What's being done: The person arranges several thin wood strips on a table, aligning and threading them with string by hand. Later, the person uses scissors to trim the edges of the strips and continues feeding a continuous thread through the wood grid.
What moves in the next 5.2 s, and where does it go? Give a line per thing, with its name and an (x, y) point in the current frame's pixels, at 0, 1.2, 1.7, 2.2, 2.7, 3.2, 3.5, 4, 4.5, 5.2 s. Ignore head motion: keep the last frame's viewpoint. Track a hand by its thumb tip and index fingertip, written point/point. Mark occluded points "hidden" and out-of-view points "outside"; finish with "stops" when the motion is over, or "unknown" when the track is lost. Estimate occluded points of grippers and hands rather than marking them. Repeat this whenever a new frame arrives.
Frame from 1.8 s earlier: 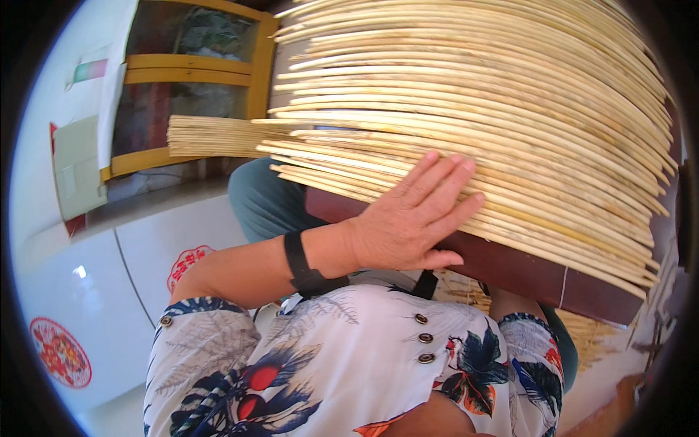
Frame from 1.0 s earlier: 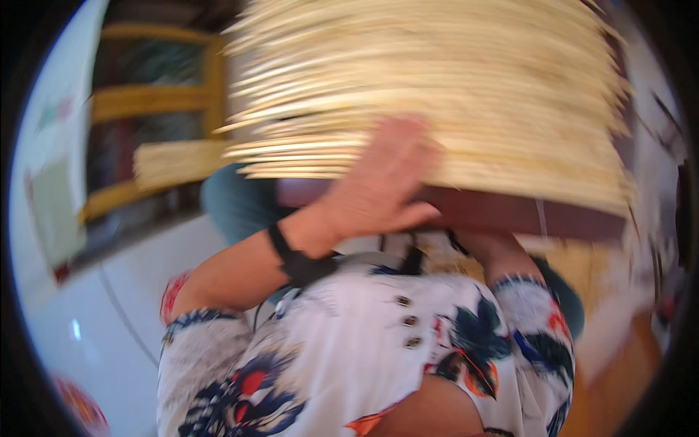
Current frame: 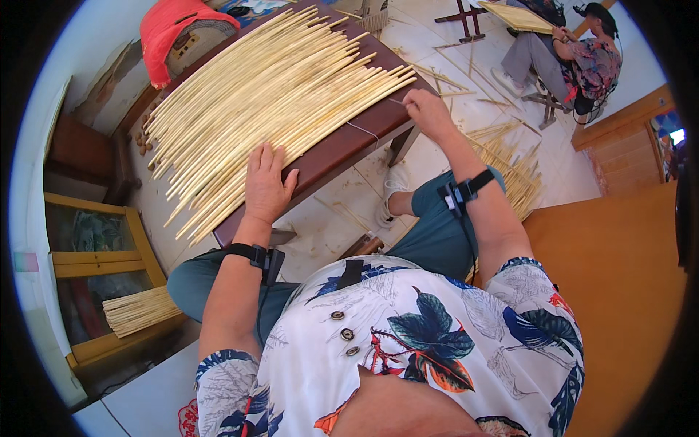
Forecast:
red-handled scissors: hidden (441, 237) (450, 228) (462, 216) (475, 201) (453, 118) (379, 128) (334, 131) (325, 126) (317, 125)
thin white string: (365, 131) (365, 131) (365, 131) (365, 131) (306, 106) (320, 115) (300, 116) (295, 114) (297, 122) (294, 109)
metal sewing needle: (396, 102) hidden (345, 64) stops
left hand: (294, 172)/(281, 148) (271, 165)/(267, 146) (230, 168)/(228, 143) (279, 123)/(282, 105) (289, 109)/(280, 114) (308, 112)/(305, 107) (288, 114)/(285, 113) (288, 109)/(276, 107) (285, 105)/(279, 106) (294, 105)/(282, 110)
right hand: (407, 105)/(405, 103) (437, 272)/(437, 274) (447, 238)/(445, 246) (439, 239)/(435, 252) (464, 197)/(468, 197) (413, 126)/(426, 110) (351, 134)/(359, 125) (314, 121)/(320, 144) (306, 112)/(311, 137) (305, 106)/(302, 136)

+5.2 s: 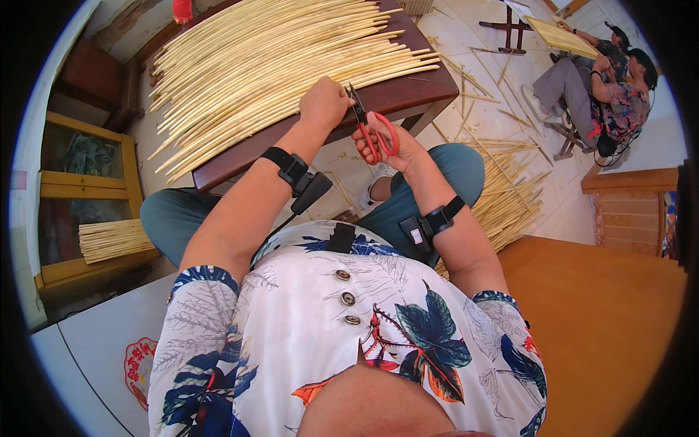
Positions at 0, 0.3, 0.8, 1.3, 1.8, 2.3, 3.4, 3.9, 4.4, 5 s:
red-handled scissors: (368, 125) (366, 125) (370, 125) (367, 139) (392, 138) (371, 128) (363, 122) stops
thin white string: (349, 104) (347, 100) (343, 104) (331, 107) (339, 116) (339, 116) (337, 121) (333, 122) (323, 121) (311, 136)
left hand: (355, 102)/(340, 102) (347, 99)/(338, 100) (337, 88)/(339, 90) (347, 89)/(352, 98) (341, 86)/(336, 88) (335, 81)/(331, 83) (339, 96)/(334, 95) (336, 97)/(332, 96) (342, 79)/(339, 79) (346, 87)/(339, 85)
right hand: (372, 110)/(358, 137) (371, 110)/(356, 138) (378, 109)/(363, 136) (368, 136)/(366, 153) (384, 139)/(384, 150) (380, 111)/(362, 140) (378, 98)/(352, 128) (381, 96)/(352, 126) (373, 96)/(350, 128) (369, 95)/(348, 130)

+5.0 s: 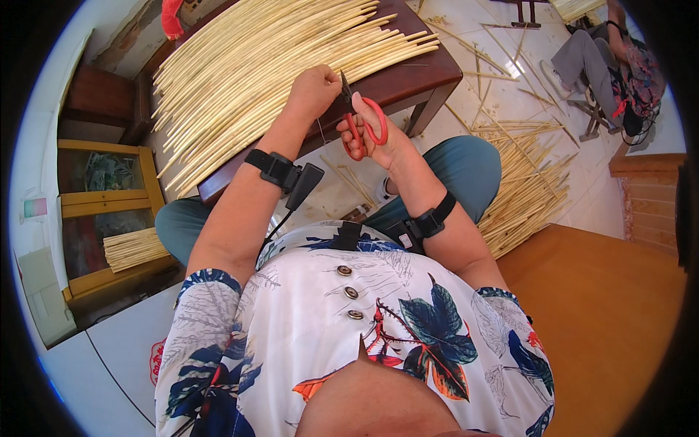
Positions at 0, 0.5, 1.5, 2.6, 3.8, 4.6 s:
thin white string: (321, 131) (320, 128) (317, 127) (320, 129) (225, 181) (180, 216)
left hand: (339, 83)/(332, 83) (337, 83)/(333, 84) (335, 84)/(331, 84) (334, 87)/(333, 89) (162, 134)/(165, 132) (66, 112)/(76, 108)
right hand: (357, 92)/(343, 130) (355, 88)/(345, 127) (361, 86)/(342, 129) (350, 92)/(348, 125) (472, 224)/(471, 231) (275, 135)/(260, 80)

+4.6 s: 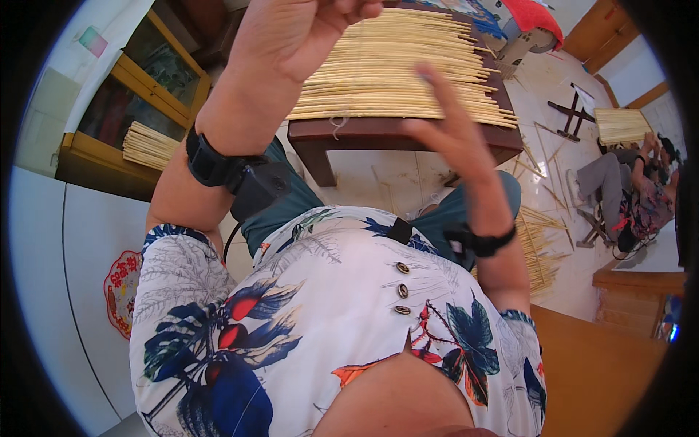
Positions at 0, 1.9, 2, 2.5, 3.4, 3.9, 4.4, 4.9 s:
thin white string: (341, 120) (360, 151) (342, 152) (322, 175) (298, 144) (331, 144) hidden hidden
left hand: outside (313, 113)/(317, 116) (348, 118)/(352, 124) (312, 137)/(313, 140) (284, 140)/(288, 142) (312, 117)/(317, 122) (394, 182)/(402, 182) (444, 431)/(429, 430)
right hand: (414, 121)/(422, 77) (377, 137)/(378, 134) (360, 131)/(364, 129) (487, 125)/(487, 126) (527, 146)/(530, 149) (510, 135)/(506, 134) (476, 142)/(483, 142) (523, 155)/(523, 159)

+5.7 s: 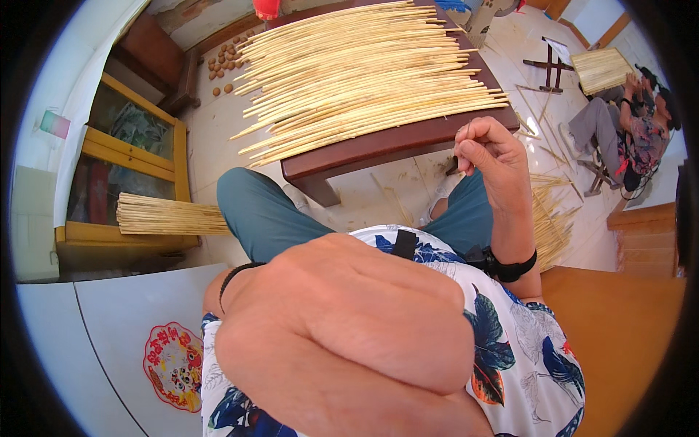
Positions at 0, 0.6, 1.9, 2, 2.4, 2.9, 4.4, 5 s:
thin white string: hidden (360, 133) (324, 147) (325, 147) (327, 148) (317, 194) stops
metal sewing needle: hidden (383, 132) (337, 148) (337, 148) (335, 149) (332, 152) stops
left hand: (491, 428)/(484, 407) (368, 134)/(366, 132) (320, 146)/(318, 150) (321, 148)/(319, 152) (322, 149)/(320, 153) (315, 150)/(313, 154) stops
right hand: (465, 142)/(463, 139) (387, 145)/(377, 120) (345, 159)/(344, 157) (344, 160)/(343, 157) (342, 161)/(343, 159) (340, 163)/(341, 159) (338, 165)/(337, 158) (335, 168)/(335, 160)

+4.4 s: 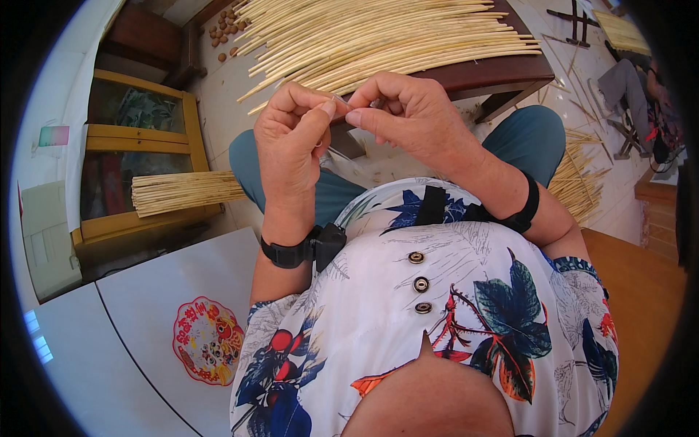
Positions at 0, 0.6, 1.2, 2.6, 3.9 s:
thin white string: (336, 153) (336, 152) (334, 154) (336, 104) (329, 106)

